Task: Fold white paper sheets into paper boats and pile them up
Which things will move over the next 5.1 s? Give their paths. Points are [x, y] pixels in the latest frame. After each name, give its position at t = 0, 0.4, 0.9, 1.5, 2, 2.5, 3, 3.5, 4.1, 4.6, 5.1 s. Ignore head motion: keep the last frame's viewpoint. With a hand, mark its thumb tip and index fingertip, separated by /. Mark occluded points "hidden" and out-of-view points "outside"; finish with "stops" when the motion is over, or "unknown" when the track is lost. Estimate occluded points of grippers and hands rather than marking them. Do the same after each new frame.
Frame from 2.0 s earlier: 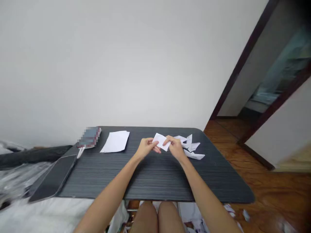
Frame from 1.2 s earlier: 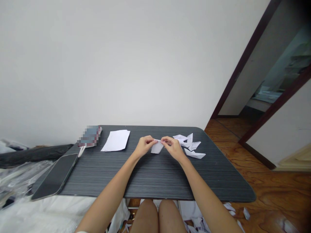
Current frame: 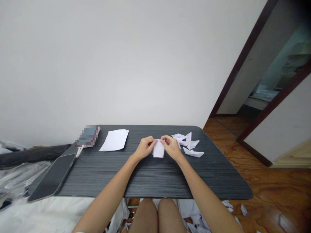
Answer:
folded white paper sheet: [158, 148] [157, 149] [158, 146] [156, 143] [151, 146] [157, 141] [162, 144] [160, 140] [161, 144] stops
left hand: [157, 141]/[153, 148] [156, 140]/[152, 147] [154, 139]/[151, 146] [151, 137]/[148, 144] [151, 136]/[148, 144] [151, 135]/[156, 134] [155, 142]/[158, 141] [155, 141]/[158, 139] [156, 141]/[157, 137] [155, 142]/[158, 138] [154, 142]/[159, 140]
right hand: [161, 140]/[160, 141] [160, 142]/[161, 145] [161, 138]/[159, 140] [159, 140]/[157, 145] [155, 145]/[155, 150] [161, 137]/[160, 144] [165, 136]/[163, 140] [161, 140]/[161, 140] [161, 139]/[164, 141] [160, 145]/[162, 133] [163, 146]/[161, 140]

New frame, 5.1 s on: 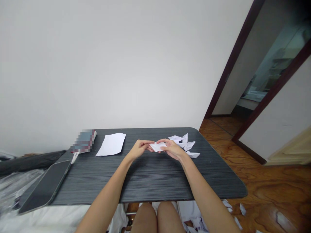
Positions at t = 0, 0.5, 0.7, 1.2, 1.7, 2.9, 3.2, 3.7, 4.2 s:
left hand: [151, 145]/[156, 143] [152, 146]/[152, 152] [153, 145]/[154, 151] [151, 144]/[154, 145] [153, 146]/[153, 149] [152, 144]/[155, 142] [151, 142]/[154, 141] [153, 144]/[153, 144] [153, 144]/[151, 144]
right hand: [160, 149]/[157, 142] [157, 146]/[155, 147] [157, 146]/[153, 146] [159, 146]/[155, 146] [159, 147]/[156, 149] [158, 142]/[156, 142] [157, 143]/[157, 142] [154, 147]/[155, 147] [153, 145]/[153, 146]

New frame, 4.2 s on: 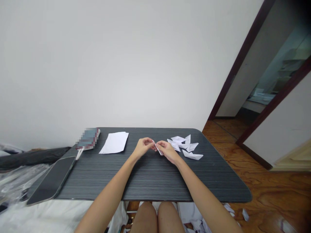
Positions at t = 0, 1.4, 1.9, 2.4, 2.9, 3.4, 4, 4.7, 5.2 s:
folded white paper sheet: [158, 148] [157, 156] [158, 151] [158, 150] [157, 150] [156, 150] [155, 150] [153, 149] [156, 147]
left hand: [156, 144]/[154, 144] [159, 161]/[160, 153] unknown
right hand: [157, 145]/[156, 145] [159, 150]/[158, 151] [159, 155]/[156, 152] [160, 149]/[159, 151] [161, 148]/[161, 151] [162, 149]/[161, 148] [165, 156]/[158, 151] [155, 149]/[157, 145] [160, 147]/[157, 147]

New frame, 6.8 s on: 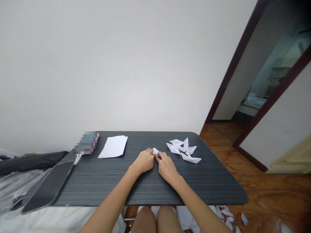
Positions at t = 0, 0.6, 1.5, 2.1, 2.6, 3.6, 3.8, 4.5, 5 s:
folded white paper sheet: [155, 152] [154, 152] [153, 146] [153, 148] [154, 150] [156, 142] [155, 142] [154, 146] [155, 149]
left hand: [153, 158]/[155, 159] [149, 153]/[148, 151] [149, 147]/[151, 148] [148, 147]/[149, 148] [148, 146]/[150, 145] [148, 144]/[149, 144] [148, 144]/[149, 143] [147, 146]/[149, 148] [147, 148]/[148, 151]
right hand: [160, 161]/[155, 156] [157, 153]/[159, 150] [160, 148]/[158, 144] [162, 149]/[160, 146] [163, 149]/[159, 147] [162, 144]/[161, 147] [162, 143]/[160, 144] [159, 147]/[158, 147] [161, 147]/[160, 149]

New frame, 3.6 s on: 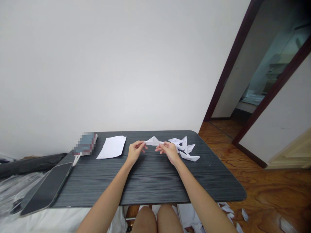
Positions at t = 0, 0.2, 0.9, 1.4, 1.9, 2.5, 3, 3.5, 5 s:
folded white paper sheet: [154, 142] [153, 142] [152, 146] [153, 149] [153, 148] [155, 149] [153, 153] stops
left hand: [146, 144]/[147, 144] [146, 144]/[147, 142] [145, 146]/[147, 147] [145, 147]/[146, 151] [146, 147]/[146, 151] [150, 149]/[150, 155] [154, 153]/[156, 151] [153, 151]/[156, 148] [152, 147]/[153, 145]
right hand: [160, 144]/[159, 146] [160, 143]/[158, 144] [157, 146]/[156, 147] [159, 147]/[158, 148] [160, 145]/[159, 144] [161, 142]/[161, 144] [153, 149]/[152, 145] [158, 151]/[153, 148] [154, 150]/[151, 147]

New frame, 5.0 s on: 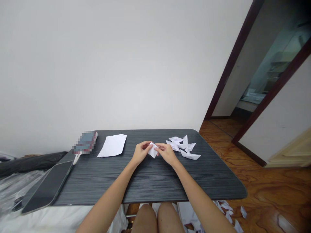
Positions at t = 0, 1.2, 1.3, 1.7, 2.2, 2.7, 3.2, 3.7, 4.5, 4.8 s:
folded white paper sheet: [153, 150] [155, 148] [155, 147] [155, 145] [155, 144] [155, 145] [154, 146] [155, 147] stops
left hand: [152, 146]/[153, 143] [152, 145]/[150, 137] [154, 147]/[153, 138] [153, 148]/[156, 144] [152, 146]/[154, 142] [150, 144]/[152, 144] [150, 144]/[151, 144] [152, 146]/[154, 146] stops
right hand: [155, 149]/[152, 145] [159, 145]/[159, 147] [159, 144]/[160, 144] [160, 144]/[157, 143] [158, 145]/[158, 143] [158, 145]/[160, 146] [158, 146]/[159, 145] [159, 144]/[161, 146] [156, 147]/[157, 148] [157, 146]/[159, 148]

